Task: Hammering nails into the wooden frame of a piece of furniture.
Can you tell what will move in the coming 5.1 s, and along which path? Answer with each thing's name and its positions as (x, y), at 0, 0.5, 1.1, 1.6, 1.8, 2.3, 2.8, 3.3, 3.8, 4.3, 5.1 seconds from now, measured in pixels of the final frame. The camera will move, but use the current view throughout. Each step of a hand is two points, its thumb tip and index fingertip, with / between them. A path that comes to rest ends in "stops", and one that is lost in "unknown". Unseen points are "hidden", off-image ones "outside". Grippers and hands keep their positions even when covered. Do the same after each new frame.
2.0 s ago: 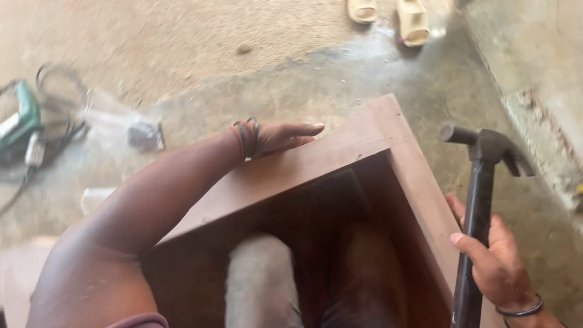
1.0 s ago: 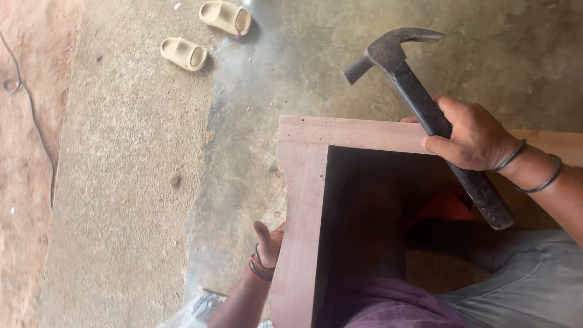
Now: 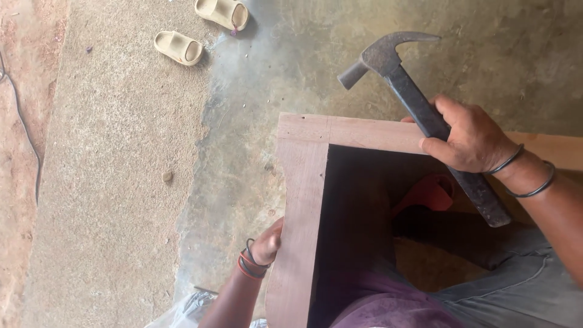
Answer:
claw hammer with black handle: (422, 111) (401, 191) (373, 196) (370, 197) (376, 192) (365, 196) (365, 194) (368, 197) (369, 195) (373, 202) (465, 100)
left hand: (266, 235)/(308, 210) (306, 220)/(313, 180) (304, 215)/(317, 187) (303, 215)/(316, 188) (302, 214)/(314, 185) (301, 212)/(313, 184) (303, 214)/(317, 185) (301, 216)/(317, 186) (301, 217)/(319, 187) (303, 215)/(318, 190) (299, 215)/(311, 196)
right hand: (424, 141)/(421, 117) (416, 215)/(419, 180) (408, 231)/(389, 195) (396, 226)/(376, 186) (399, 228)/(385, 188) (392, 227)/(375, 190) (391, 227)/(372, 190) (406, 226)/(376, 191) (401, 227)/(374, 190) (404, 235)/(381, 199) (450, 103)/(447, 105)

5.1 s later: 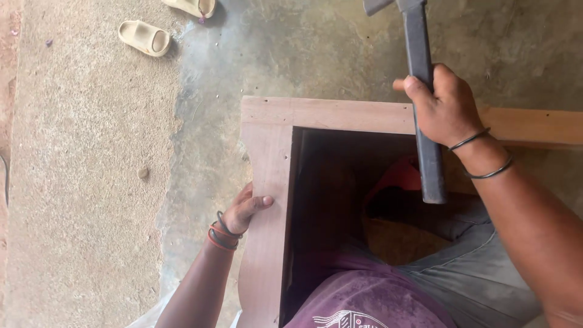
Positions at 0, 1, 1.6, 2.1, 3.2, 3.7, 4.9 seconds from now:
claw hammer with black handle: (422, 77) (329, 173) (348, 168) (402, 76) (415, 95) (436, 119) outside
left hand: (269, 201)/(283, 183) (285, 183)/(272, 156) (287, 184)/(272, 156) (291, 184)/(262, 164) (313, 311)/(242, 313) (260, 293)/(256, 275) (254, 321)/(272, 310)
right hand: (408, 81)/(406, 83) (368, 197)/(333, 172) (375, 193)/(350, 158) (394, 93)/(391, 89) (418, 107)/(416, 99) (408, 83)/(389, 83) outside

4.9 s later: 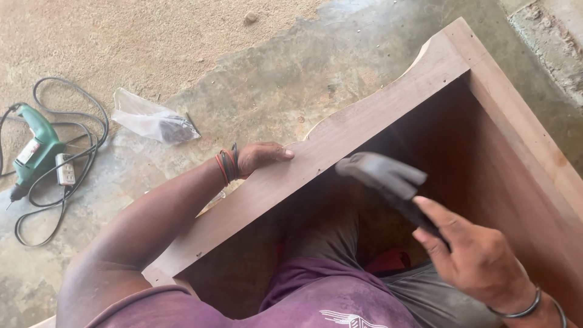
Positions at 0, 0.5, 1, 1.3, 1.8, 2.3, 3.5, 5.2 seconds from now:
claw hammer with black handle: (412, 210) (379, 198) (372, 194) (426, 224) (429, 227) (393, 203) (368, 200) (518, 166)
left hand: (291, 154)/(298, 168) (287, 154)/(296, 161) (287, 153)/(300, 162) (285, 152)/(293, 158) (287, 154)/(301, 161) (284, 151)/(291, 161) (287, 154)/(296, 166) (331, 182)/(310, 130)
right hand: (420, 229)/(426, 196) (389, 228)/(383, 191) (382, 223)/(378, 185) (402, 240)/(427, 220) (400, 239)/(420, 213) (394, 226)/(406, 185) (384, 229)/(376, 188) (537, 123)/(534, 119)

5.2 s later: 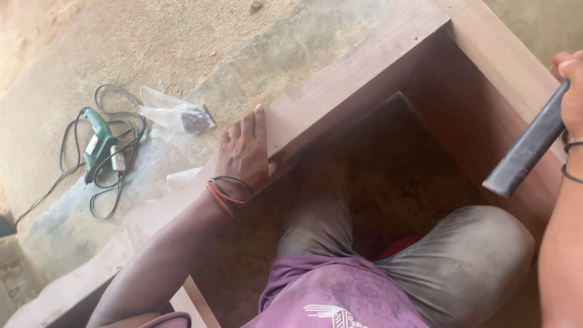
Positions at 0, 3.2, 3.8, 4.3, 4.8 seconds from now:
claw hammer with black handle: (542, 132) hidden hidden (279, 208) (231, 214)
left hand: (285, 154)/(256, 104) (197, 199)/(208, 195) (186, 189)/(200, 198) (183, 182)/(204, 184) (182, 186)/(207, 185)

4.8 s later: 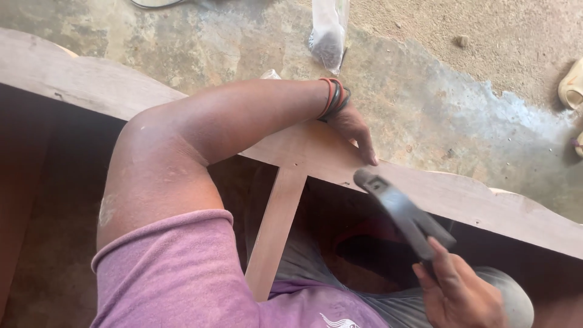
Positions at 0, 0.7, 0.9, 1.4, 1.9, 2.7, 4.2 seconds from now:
claw hammer with black handle: (419, 241) (496, 270) (409, 235) (407, 238) (436, 274) (414, 238) (416, 231)
left hand: (380, 155)/(355, 156) (372, 160)/(350, 165) (371, 159)/(349, 160) (376, 162)/(347, 147) (373, 154)/(362, 148) (373, 157)/(353, 149) (380, 158)/(362, 155)
right hand: (415, 270)/(430, 240) (413, 262)/(423, 228) (413, 263)/(428, 232) (404, 269)/(415, 236) (441, 312)/(451, 279) (409, 268)/(426, 239) (412, 263)/(426, 231)

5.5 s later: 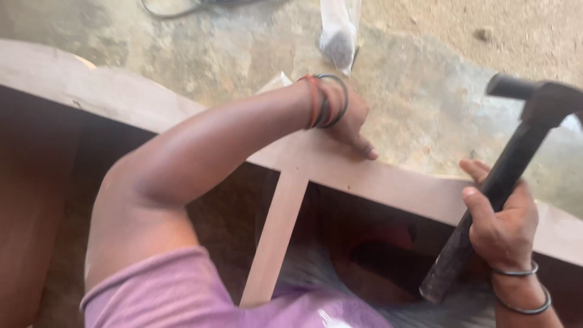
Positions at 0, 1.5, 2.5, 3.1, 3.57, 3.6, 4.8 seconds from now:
claw hammer with black handle: (506, 173) (473, 189) (497, 152) (486, 153) (482, 160) (482, 161) (328, 213)
left hand: (373, 163)/(337, 132) (177, 57)/(138, 21) (269, 166)/(278, 163) (234, 130)/(230, 71) (285, 152)/(265, 114) (286, 151)/(264, 113) (277, 121)/(273, 114)
right hand: (470, 193)/(475, 172) (444, 202)/(443, 191) (470, 175)/(475, 168) (458, 176)/(462, 174) (453, 185)/(455, 180) (454, 185)/(456, 180) (326, 237)/(319, 201)

